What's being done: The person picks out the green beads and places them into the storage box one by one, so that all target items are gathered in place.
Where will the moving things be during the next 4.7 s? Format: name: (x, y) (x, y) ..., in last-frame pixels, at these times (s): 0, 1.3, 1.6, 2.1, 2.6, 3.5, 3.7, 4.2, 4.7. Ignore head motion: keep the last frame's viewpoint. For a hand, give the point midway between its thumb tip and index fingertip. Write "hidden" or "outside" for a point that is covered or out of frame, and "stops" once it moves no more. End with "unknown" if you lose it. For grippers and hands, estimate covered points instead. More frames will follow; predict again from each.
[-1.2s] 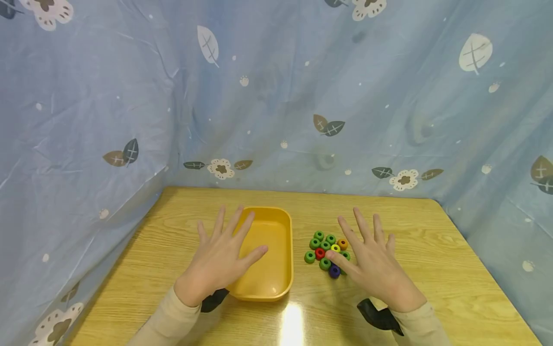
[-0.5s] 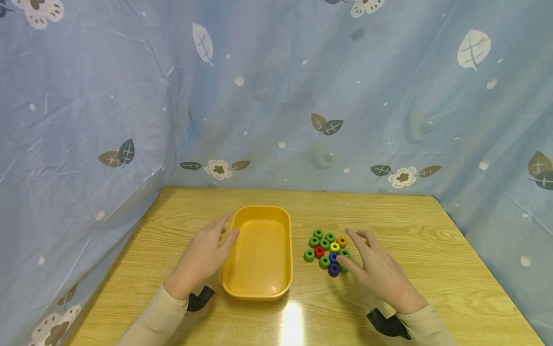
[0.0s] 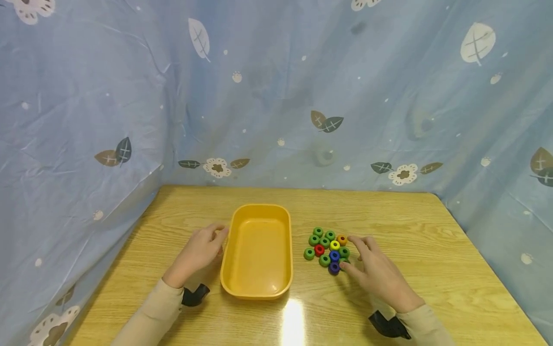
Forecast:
green bead: (345, 263) (345, 265) (343, 263) (314, 248) (268, 228) (247, 235) stops
right hand: (346, 252) (342, 270) (340, 267) (310, 250) (264, 230) (243, 239) (243, 237) (243, 231) (248, 228)

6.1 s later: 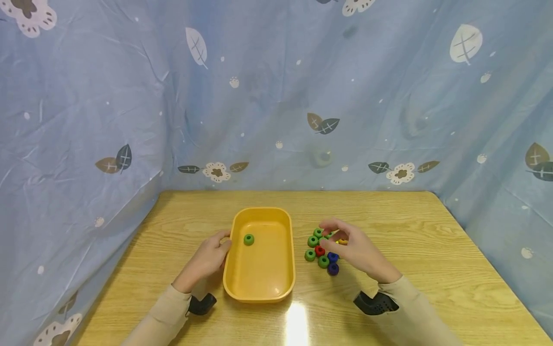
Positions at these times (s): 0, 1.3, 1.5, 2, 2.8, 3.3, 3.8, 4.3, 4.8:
green bead: (341, 251) (341, 251) (341, 251) (343, 254) (345, 255) (344, 255) (341, 255) (331, 253) (300, 243)
right hand: (320, 235) (344, 249) (341, 252) (341, 259) (344, 258) (343, 257) (340, 258) (329, 256) (297, 246)

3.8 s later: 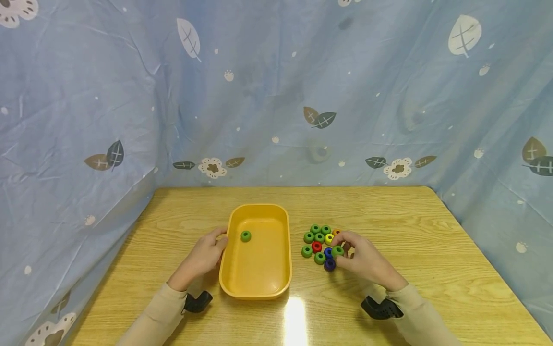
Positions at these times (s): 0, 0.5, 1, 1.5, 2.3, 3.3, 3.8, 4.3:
green bead: (338, 252) (328, 249) (296, 240) (267, 231) (256, 233) stops
right hand: (337, 254) (325, 252) (293, 243) (265, 235) (254, 238) (253, 225) (261, 226) (286, 236)

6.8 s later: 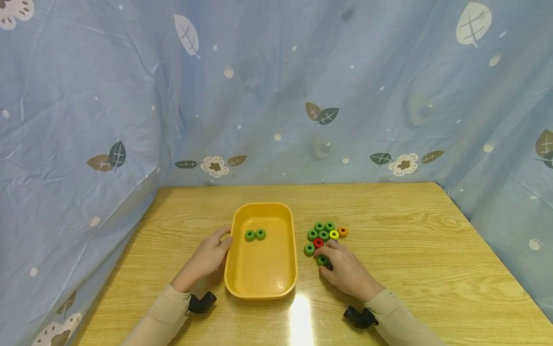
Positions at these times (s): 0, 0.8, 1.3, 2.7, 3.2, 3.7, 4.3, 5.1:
green bead: (322, 259) (319, 258) (308, 259) (253, 241) (250, 244) (248, 249) stops
right hand: (318, 264) (316, 261) (304, 263) (249, 246) (246, 251) (244, 252) (248, 245) (269, 241)

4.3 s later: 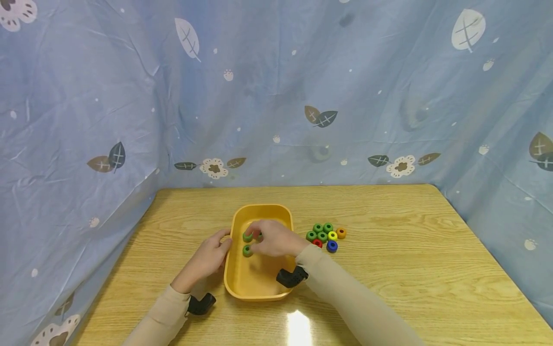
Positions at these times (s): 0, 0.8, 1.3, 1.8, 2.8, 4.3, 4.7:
right hand: (248, 246) (269, 242) (289, 244) (302, 247) (306, 255) stops

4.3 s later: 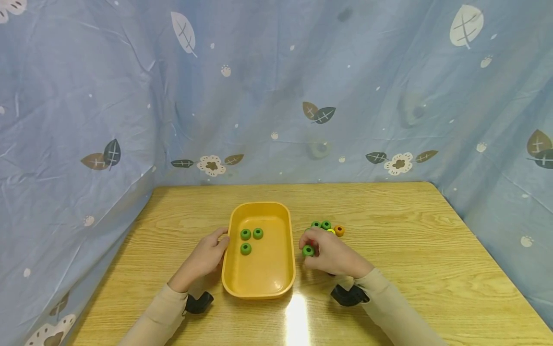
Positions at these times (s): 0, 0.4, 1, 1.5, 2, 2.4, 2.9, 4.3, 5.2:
green bead: (308, 251) (306, 250) (283, 241) (263, 238) (259, 241) (258, 245) stops
right hand: (307, 257) (304, 255) (280, 246) (259, 244) (254, 250) (254, 253) (255, 248) (277, 244) (315, 215)

